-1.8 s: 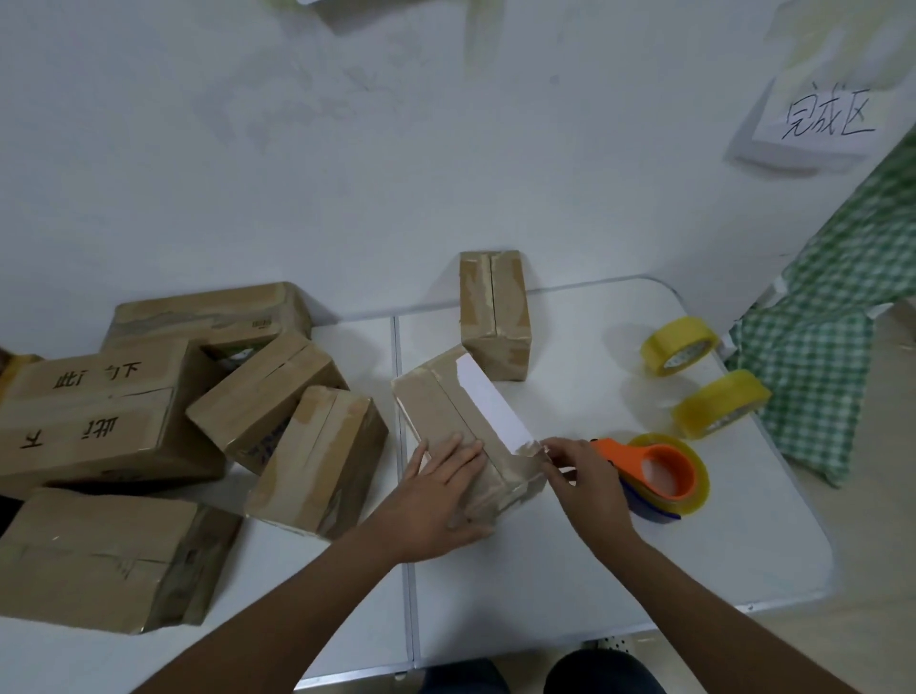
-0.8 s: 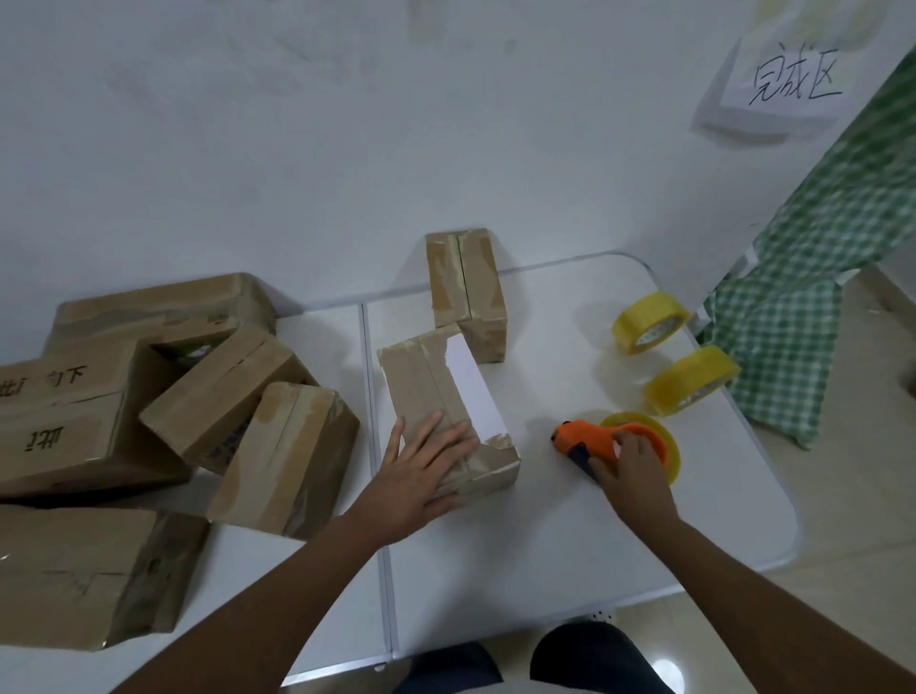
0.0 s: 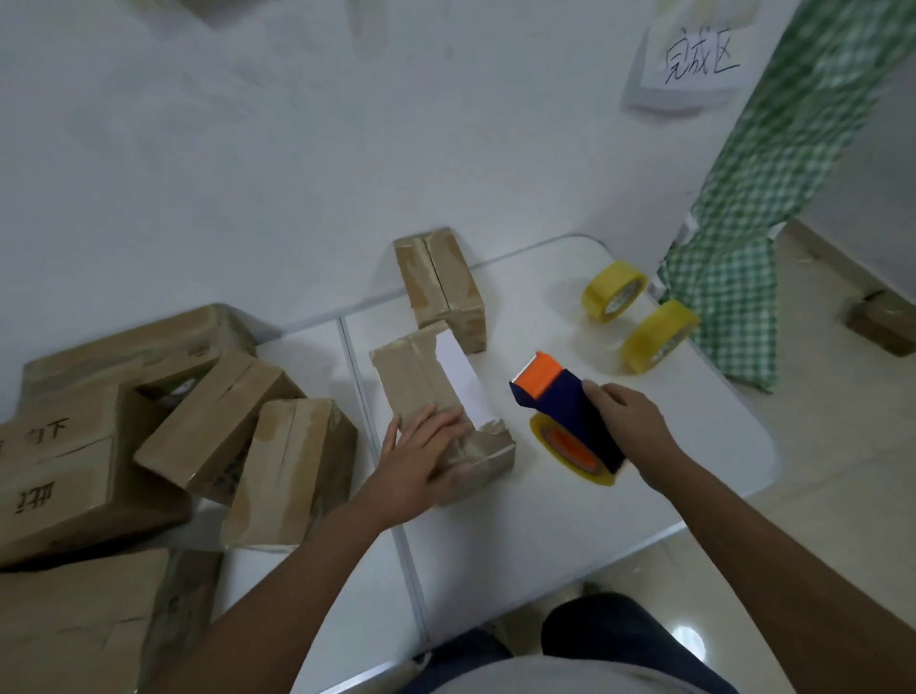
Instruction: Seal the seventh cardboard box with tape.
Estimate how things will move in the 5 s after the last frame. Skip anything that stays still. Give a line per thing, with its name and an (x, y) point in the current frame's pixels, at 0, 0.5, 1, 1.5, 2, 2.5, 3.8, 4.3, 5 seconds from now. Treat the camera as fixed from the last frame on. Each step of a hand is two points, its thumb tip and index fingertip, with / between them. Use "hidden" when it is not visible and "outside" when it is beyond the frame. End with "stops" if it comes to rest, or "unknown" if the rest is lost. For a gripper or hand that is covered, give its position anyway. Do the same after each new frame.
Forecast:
orange and blue tape dispenser: (568, 418) (570, 429) (573, 437) (576, 436) (605, 420) (601, 413) (589, 407) (585, 407) (586, 421)
left hand: (465, 462)/(469, 421) (477, 407)/(491, 415) (483, 422)/(497, 431) (450, 422)/(458, 430) (361, 482)/(369, 493) (384, 490)/(389, 494) (426, 472)/(396, 493) (387, 513)/(390, 514) (473, 473)/(472, 453)
right hand: (587, 383)/(593, 420) (550, 377)/(574, 409) (546, 379)/(570, 413) (529, 392)/(562, 411) (555, 386)/(599, 403) (560, 382)/(606, 394) (551, 381)/(596, 391) (548, 381)/(592, 390) (551, 394)/(596, 408)

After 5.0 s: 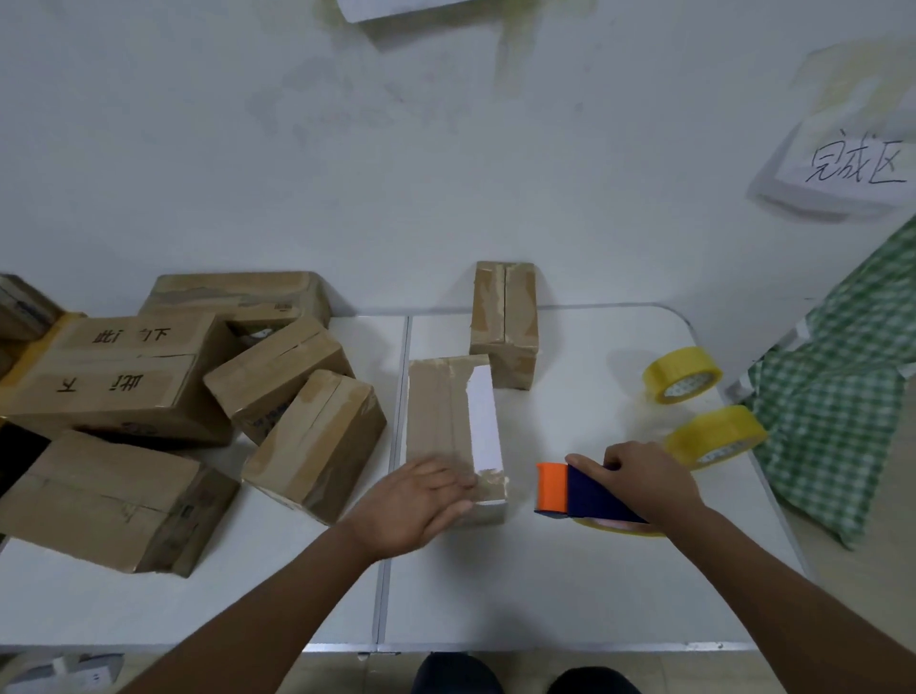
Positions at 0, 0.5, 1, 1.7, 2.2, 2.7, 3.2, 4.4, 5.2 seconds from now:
orange and blue tape dispenser: (597, 495) (605, 500) (616, 505) (576, 491) (628, 493) (604, 500) stops
left hand: (467, 501)/(476, 482) (507, 479)/(518, 439) (508, 480)/(515, 444) (509, 480)/(517, 444) (510, 492)/(523, 457) (510, 491)/(521, 459) (511, 489)/(521, 459) (514, 529)/(514, 463) (497, 517)/(506, 457)
right hand: (571, 455)/(615, 486) (583, 464)/(623, 489) (598, 468)/(642, 489) (568, 481)/(592, 477) (614, 476)/(646, 478) (542, 524)/(531, 477) (545, 511)/(542, 522) (546, 496)/(546, 509) (523, 485)/(515, 494)

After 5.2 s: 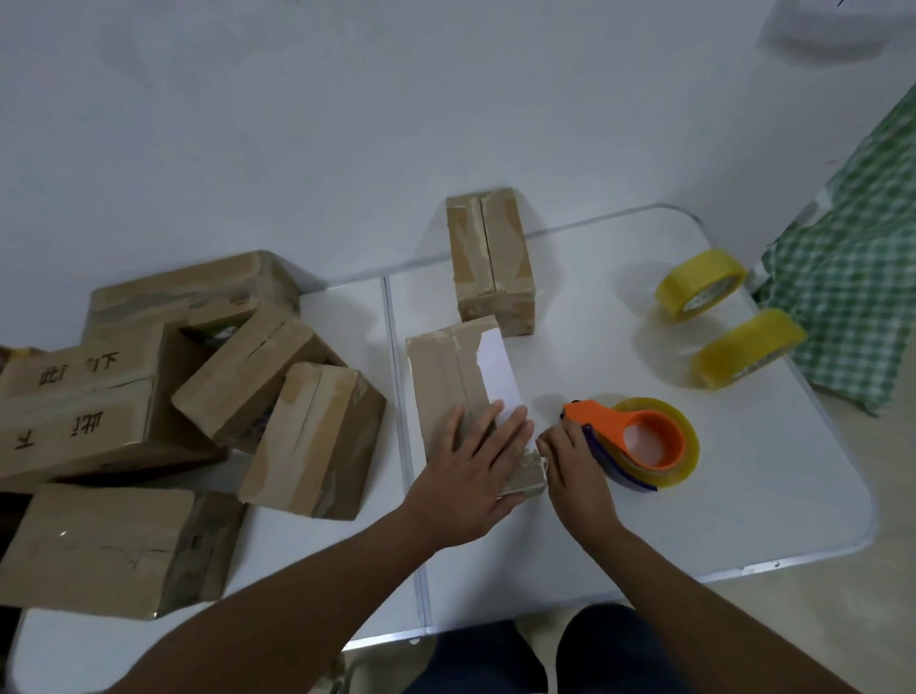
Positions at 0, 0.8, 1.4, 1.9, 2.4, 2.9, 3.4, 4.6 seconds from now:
cardboard box with white label: (469, 403) (468, 402) (468, 406) (467, 408) (464, 422) (467, 420) stops
left hand: (523, 489)/(521, 422) (525, 488)/(520, 424) (522, 491)/(518, 424) (521, 492)/(518, 425) (382, 474)/(395, 469) (397, 501)/(414, 499) (414, 487)/(428, 496) (436, 506)/(425, 475)
right hand: (545, 447)/(539, 458) (544, 448)/(526, 427) (533, 470)/(542, 475) (543, 474)/(544, 465) (453, 513)/(442, 434) (438, 507)/(439, 441) (443, 510)/(442, 443) (447, 519)/(443, 441)

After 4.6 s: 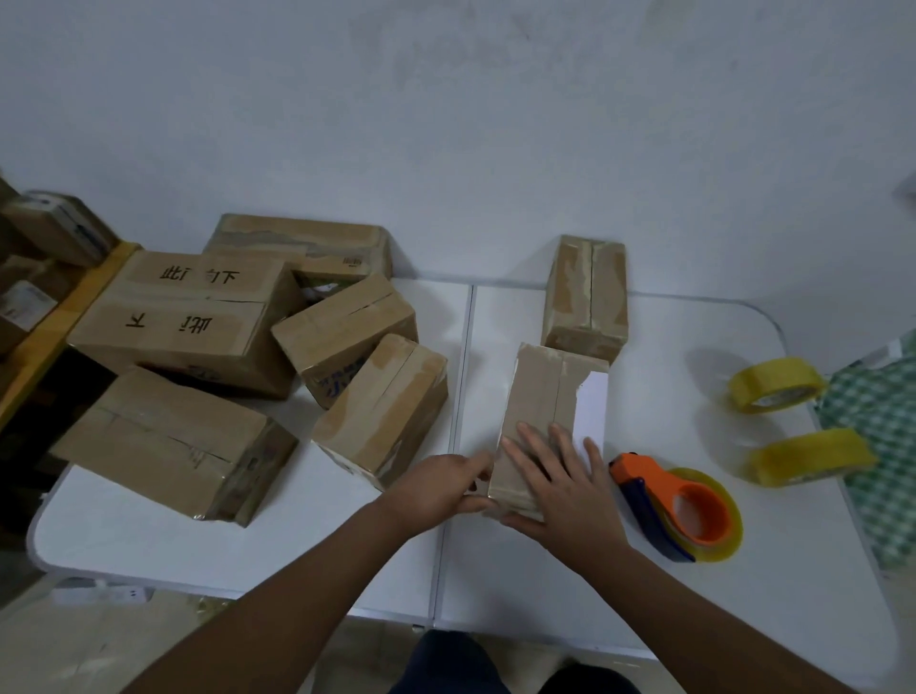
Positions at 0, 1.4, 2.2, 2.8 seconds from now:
cardboard box with white label: (550, 429) (511, 404) (532, 363) (562, 298)
small narrow taped cardboard box: (585, 296) (585, 296) (650, 313) (628, 300)
left hand: (494, 502)/(488, 471) (548, 441)/(515, 379) (545, 412)/(532, 346) (565, 353)/(571, 310)
right hand: (501, 517)/(513, 445) (578, 365)/(578, 350) (639, 364)/(619, 342) (674, 329)/(679, 312)

